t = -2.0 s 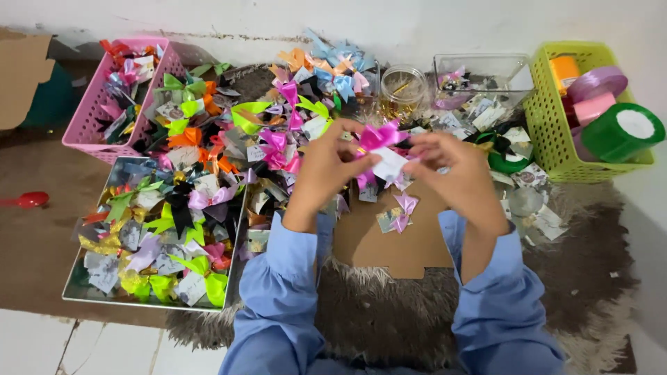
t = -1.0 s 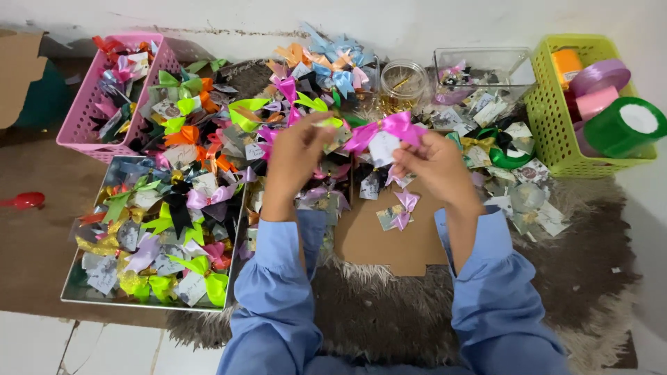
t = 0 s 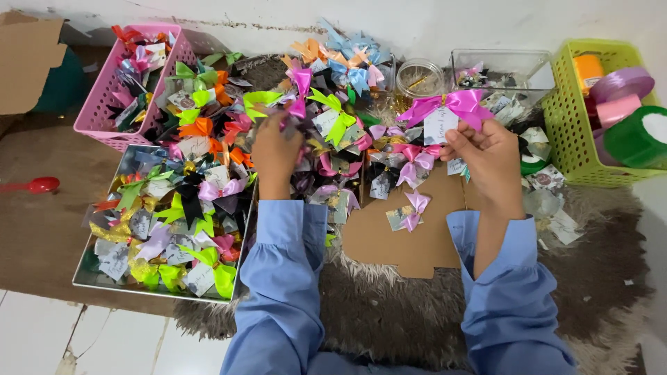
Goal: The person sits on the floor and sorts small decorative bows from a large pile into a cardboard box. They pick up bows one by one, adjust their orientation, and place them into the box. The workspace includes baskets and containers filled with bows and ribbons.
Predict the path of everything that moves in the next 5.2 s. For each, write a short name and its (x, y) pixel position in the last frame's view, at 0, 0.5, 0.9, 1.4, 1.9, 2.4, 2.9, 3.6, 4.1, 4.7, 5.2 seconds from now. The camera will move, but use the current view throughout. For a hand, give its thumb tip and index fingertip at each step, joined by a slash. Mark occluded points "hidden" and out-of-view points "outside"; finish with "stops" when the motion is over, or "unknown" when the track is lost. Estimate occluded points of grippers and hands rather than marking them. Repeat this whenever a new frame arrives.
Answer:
magenta satin bow with white tag: (445, 109) (442, 111) (435, 112) (418, 117) (392, 136) (325, 134) stops
black satin bow with tag: hidden hidden hidden hidden (291, 149) (287, 118) (390, 137) (403, 128) (403, 133) (418, 144) (416, 148)
magenta satin bow with picture card: (283, 123) (252, 103) (257, 112) (237, 118) (268, 104) stops
pink satin bow with white tag: hidden (270, 139) (293, 195) (306, 187) stops
left hand: (298, 134)/(288, 117) (262, 110)/(244, 85) (253, 105)/(252, 99) (268, 121)/(225, 99) (300, 165)/(287, 151) (292, 128)/(278, 110) (380, 148)/(365, 103) (385, 145)/(363, 95) (398, 145)/(366, 90) (402, 157)/(399, 128) (391, 151)/(389, 143)
right hand: (450, 132)/(459, 129) (448, 133)/(457, 131) (446, 133)/(456, 129) (432, 138)/(440, 135) (413, 150)/(416, 146) (379, 175)/(381, 136) (392, 161)/(396, 156) (400, 159)/(409, 155) (403, 161)/(410, 159) (414, 154)/(428, 128) (422, 153)/(428, 129)

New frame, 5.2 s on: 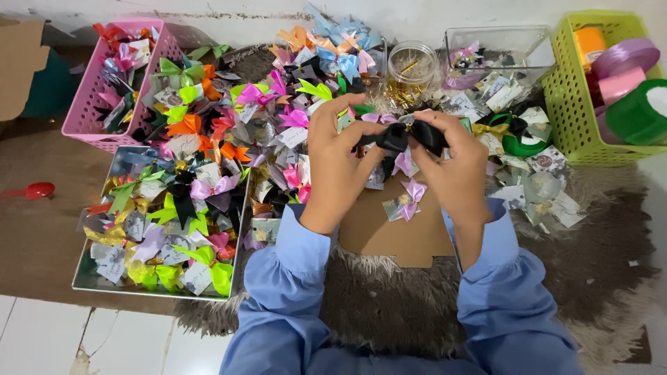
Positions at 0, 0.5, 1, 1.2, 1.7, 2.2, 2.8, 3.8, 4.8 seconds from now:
black satin bow with tag: (407, 133) (409, 130) (418, 129) (408, 134) (391, 127) (387, 126) (402, 137) (411, 132) (413, 146)
left hand: (382, 139)/(379, 130) (390, 132)/(393, 142) (399, 172)/(371, 104) (404, 152)/(394, 104) (387, 127)/(382, 115) (384, 118)/(378, 117) (404, 135)/(400, 120) (397, 139)/(393, 140) (410, 146)/(402, 128)
right hand: (414, 139)/(419, 113) (406, 143)/(417, 116) (410, 142)/(427, 111) (402, 149)/(417, 116) (414, 143)/(431, 132) (392, 152)/(396, 139) (412, 145)/(440, 123) (425, 129)/(435, 123) (407, 144)/(415, 131)

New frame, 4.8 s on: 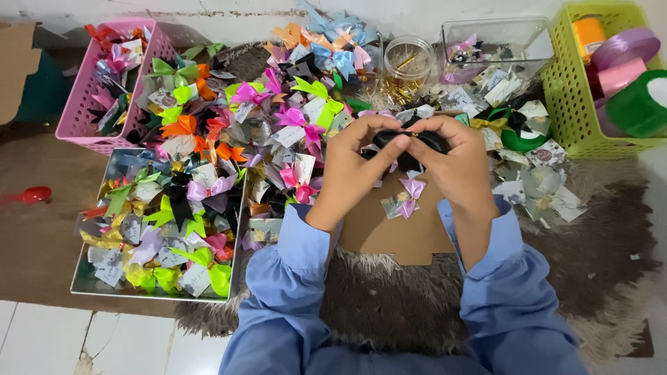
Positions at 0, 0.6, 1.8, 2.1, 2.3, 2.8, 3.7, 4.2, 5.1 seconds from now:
black satin bow with tag: (410, 141) (400, 163) (401, 138) (399, 138) (396, 138) (400, 142) (465, 121) (453, 127) (450, 132)
left hand: (406, 141)/(398, 123) (392, 158)/(396, 133) (402, 150)/(399, 122) (400, 153)/(395, 120) (401, 145)/(395, 122) (403, 154)/(399, 121) (356, 115)/(346, 85) (355, 113)/(346, 85) (261, 132)/(262, 142)
right hand: (404, 139)/(411, 126) (399, 165)/(407, 151) (412, 137)/(417, 125) (410, 137)/(414, 125) (407, 139)/(411, 128) (416, 145)/(419, 138) (477, 120)/(499, 143) (465, 125)/(484, 142) (530, 110)/(524, 118)

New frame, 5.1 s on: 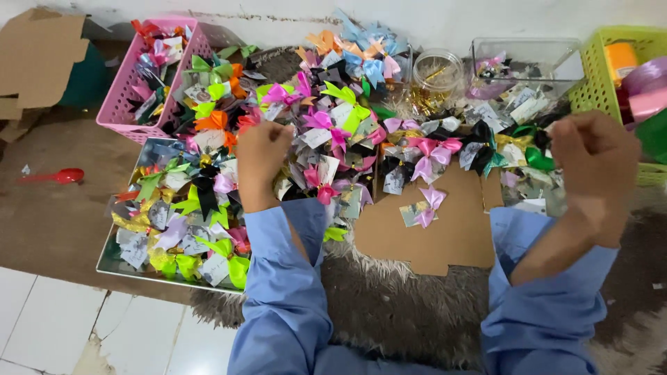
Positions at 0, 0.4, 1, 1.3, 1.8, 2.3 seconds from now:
magenta satin bow with white tag: (326, 127) (322, 125) (323, 119) (269, 67) (248, 109) (248, 109)
bunch of lime and assorted bows: (342, 107) (342, 107) (342, 107) (342, 107) (332, 101) (326, 89)
left hand: (291, 128)/(290, 138) (310, 126)/(322, 113) (313, 120)/(311, 118) (270, 100)/(242, 78) (320, 150)/(330, 110) (309, 109)/(307, 103)
right hand: (562, 126)/(556, 132) (572, 124)/(566, 140) (552, 125)/(542, 150) stops

